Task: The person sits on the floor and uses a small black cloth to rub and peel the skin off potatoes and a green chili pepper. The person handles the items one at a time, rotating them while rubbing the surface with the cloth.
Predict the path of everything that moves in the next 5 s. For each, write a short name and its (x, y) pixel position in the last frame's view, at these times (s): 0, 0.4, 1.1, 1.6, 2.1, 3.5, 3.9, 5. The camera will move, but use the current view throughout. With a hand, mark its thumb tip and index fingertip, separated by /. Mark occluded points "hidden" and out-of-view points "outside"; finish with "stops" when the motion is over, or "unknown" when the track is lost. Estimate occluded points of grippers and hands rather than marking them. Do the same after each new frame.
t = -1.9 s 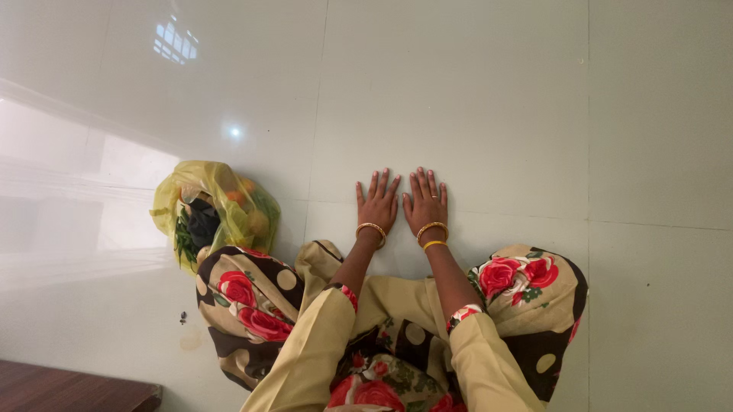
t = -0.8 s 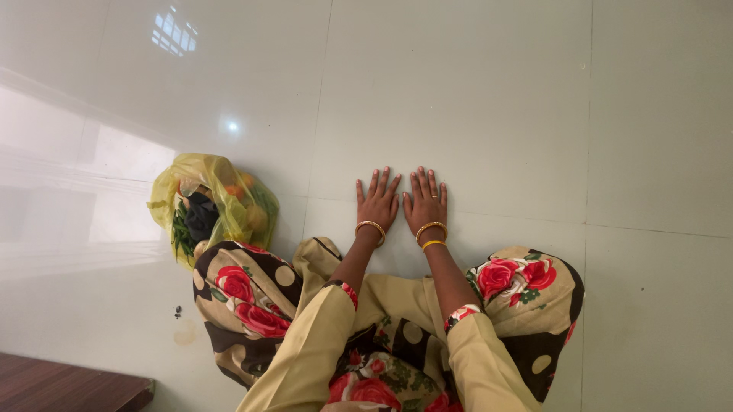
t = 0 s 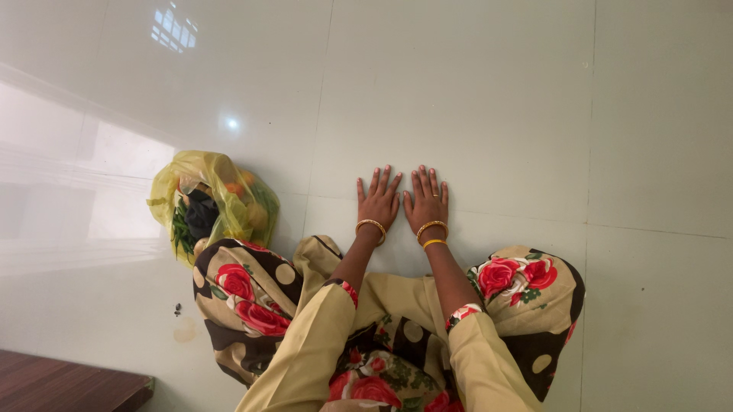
small black cloth: (200, 213) (200, 213) (200, 213) (200, 213) (200, 213) (220, 166) (339, 228) (351, 235)
yellow plastic bag of vegetables: (213, 206) (213, 206) (162, 203) (177, 195) (218, 216) stops
left hand: (397, 194)/(399, 173) (395, 200)/(397, 177) (225, 178)/(211, 164) (265, 186)/(236, 174) (148, 231)/(172, 225) (225, 169)/(208, 157) (336, 232)/(321, 203) (335, 224)/(334, 216)
right hand: (406, 193)/(415, 172) (407, 193)/(416, 172) (387, 215)/(389, 206) (386, 228)/(386, 219) (271, 210)/(270, 209) (349, 226)/(348, 225) (347, 243)/(356, 218) (375, 237)/(373, 229)

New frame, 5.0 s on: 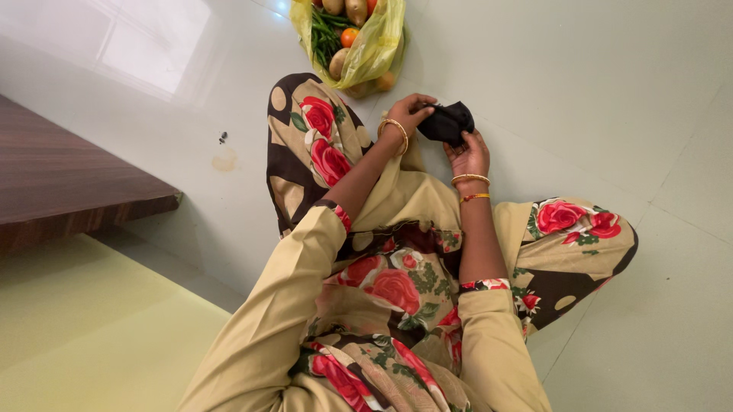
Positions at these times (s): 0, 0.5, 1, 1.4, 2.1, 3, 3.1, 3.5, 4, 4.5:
small black cloth: (447, 122) (453, 124) (455, 134) (460, 138) (454, 147) (618, 109) (552, 120) (462, 116) (461, 149) (481, 148)
light brown potato: (340, 63) (340, 63) (340, 63) (340, 63) (340, 63) (340, 63) (340, 63) (340, 63) (360, 52) (382, 40)
left hand: (431, 107)/(432, 99) (447, 129)/(431, 108) (429, 131)/(422, 106) (413, 187)/(407, 175) (425, 190)/(405, 187) (432, 151)/(415, 153) (430, 136)/(417, 139) (410, 105)/(405, 101) (342, 74)/(340, 54) (380, 40)/(381, 30)
right hand: (467, 134)/(465, 127) (468, 132)/(463, 128) (456, 128)/(454, 127) (457, 137)/(456, 133) (452, 141)/(450, 142) (595, 111)/(655, 104) (534, 118)/(593, 62) (462, 117)/(485, 62) (464, 150)/(480, 123) (466, 153)/(517, 131)

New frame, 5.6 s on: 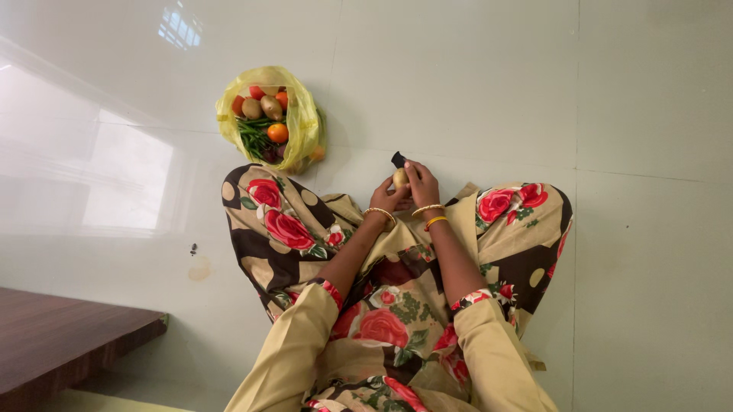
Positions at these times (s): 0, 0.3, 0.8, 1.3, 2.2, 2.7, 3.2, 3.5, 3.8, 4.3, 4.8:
small black cloth: (399, 160) (386, 169) (395, 160) (406, 158) (390, 165) (390, 165) (406, 158) (390, 166) (408, 160) (403, 162) (396, 164)
left hand: (406, 185)/(401, 176) (393, 180)/(388, 173) (400, 181)/(388, 169) (409, 188)/(399, 169) (401, 182)/(394, 172) (403, 185)/(394, 172) (410, 188)/(398, 167) (403, 182)/(394, 174) (414, 190)/(401, 167) (414, 189)/(399, 169) (408, 185)/(399, 173)
right hand: (409, 166)/(407, 164) (397, 175)/(393, 172) (405, 168)/(401, 166) (419, 158)/(412, 161) (398, 167)/(394, 165) (397, 170)/(395, 163) (415, 161)/(414, 158) (400, 169)/(397, 163) (419, 157)/(415, 156) (417, 156)/(412, 156) (407, 163)/(404, 159)

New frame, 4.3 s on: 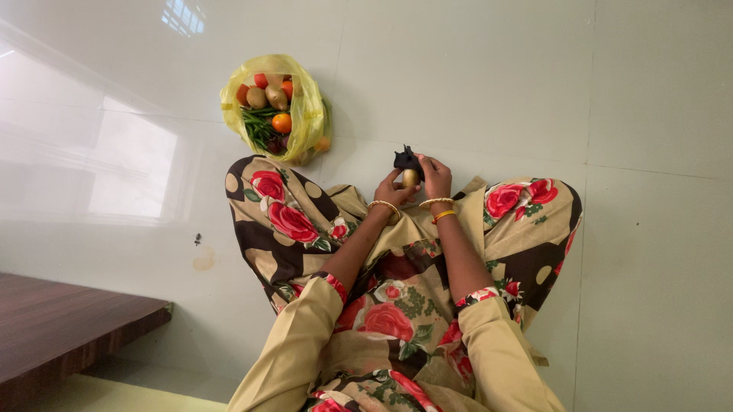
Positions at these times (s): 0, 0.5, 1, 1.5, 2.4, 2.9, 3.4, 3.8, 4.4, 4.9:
small black cloth: (407, 160) (399, 163) (398, 171) (393, 173) (412, 162) (403, 159) (397, 171) (396, 174) (397, 172) (408, 170)
left hand: (417, 188)/(403, 168) (412, 183)/(402, 171) (411, 184)/(402, 176) (407, 182)/(400, 178) (414, 186)/(404, 170) (410, 181)/(403, 173) (411, 184)/(403, 183) (405, 181)/(403, 180) (409, 183)/(402, 180) (410, 178)/(400, 174)
right hand: (421, 154)/(416, 154) (411, 162)/(408, 158) (410, 165)/(405, 165) (406, 168)/(400, 169) (423, 158)/(419, 161) (417, 157)/(413, 157) (413, 161)/(405, 164) (409, 165)/(403, 174) (402, 169)/(405, 168) (413, 163)/(413, 170)

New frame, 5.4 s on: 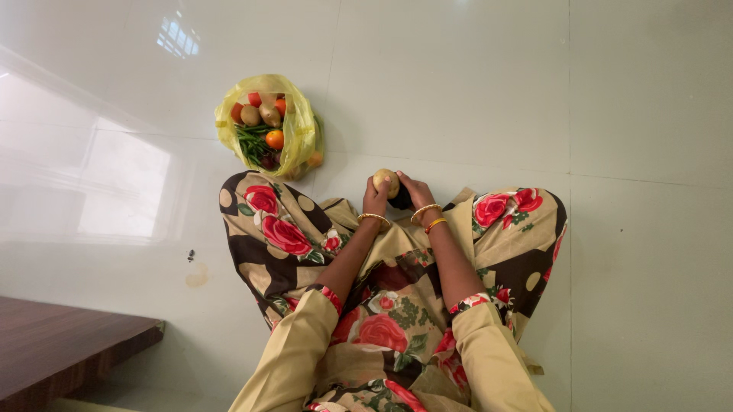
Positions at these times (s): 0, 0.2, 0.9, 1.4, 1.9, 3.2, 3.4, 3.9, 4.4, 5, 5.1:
small black cloth: (401, 196) (399, 196) (408, 182) (451, 162) (460, 178) (456, 176) (456, 174) (406, 180) (400, 181) (404, 177) (421, 191)
light brown potato: (386, 182) (383, 184) (378, 185) (382, 186) (384, 182) (388, 183) (393, 183) (395, 185) (391, 183) (395, 183) (409, 187)
left hand: (386, 179)/(383, 178) (381, 177)/(381, 178) (372, 178)/(377, 179) (383, 181)/(381, 179) (391, 187)/(383, 175) (393, 193)/(383, 178) (397, 194)/(386, 178) (400, 193)/(393, 177) (399, 192)/(388, 175) (402, 193)/(392, 177) (409, 198)/(400, 177)
right hand: (401, 173)/(394, 184) (401, 183)/(397, 188) (418, 173)/(414, 172) (457, 155)/(455, 149) (460, 172)/(463, 166) (460, 170)/(461, 165) (456, 166)/(462, 163) (412, 187)/(407, 171) (408, 188)/(401, 175) (413, 186)/(406, 171) (422, 187)/(416, 176)

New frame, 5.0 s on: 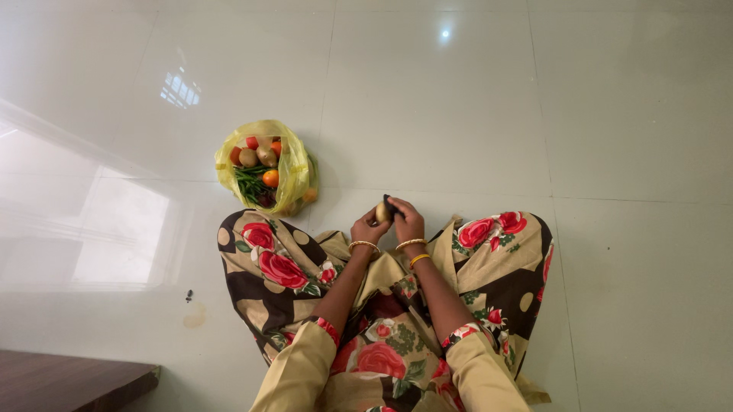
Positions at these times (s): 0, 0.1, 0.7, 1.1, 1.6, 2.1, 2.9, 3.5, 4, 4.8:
small black cloth: (389, 206) (408, 218) (392, 208) (377, 212) (390, 210) (402, 212) (371, 211) (388, 206) (401, 215) (391, 206)
right hand: (399, 214)/(391, 200) (408, 214)/(402, 204) (398, 212)/(393, 200) (385, 222)/(379, 212) (398, 215)/(391, 205) (407, 213)/(401, 203) (383, 222)/(373, 210) (394, 211)/(390, 200) (403, 206)/(395, 198) (397, 208)/(393, 199)

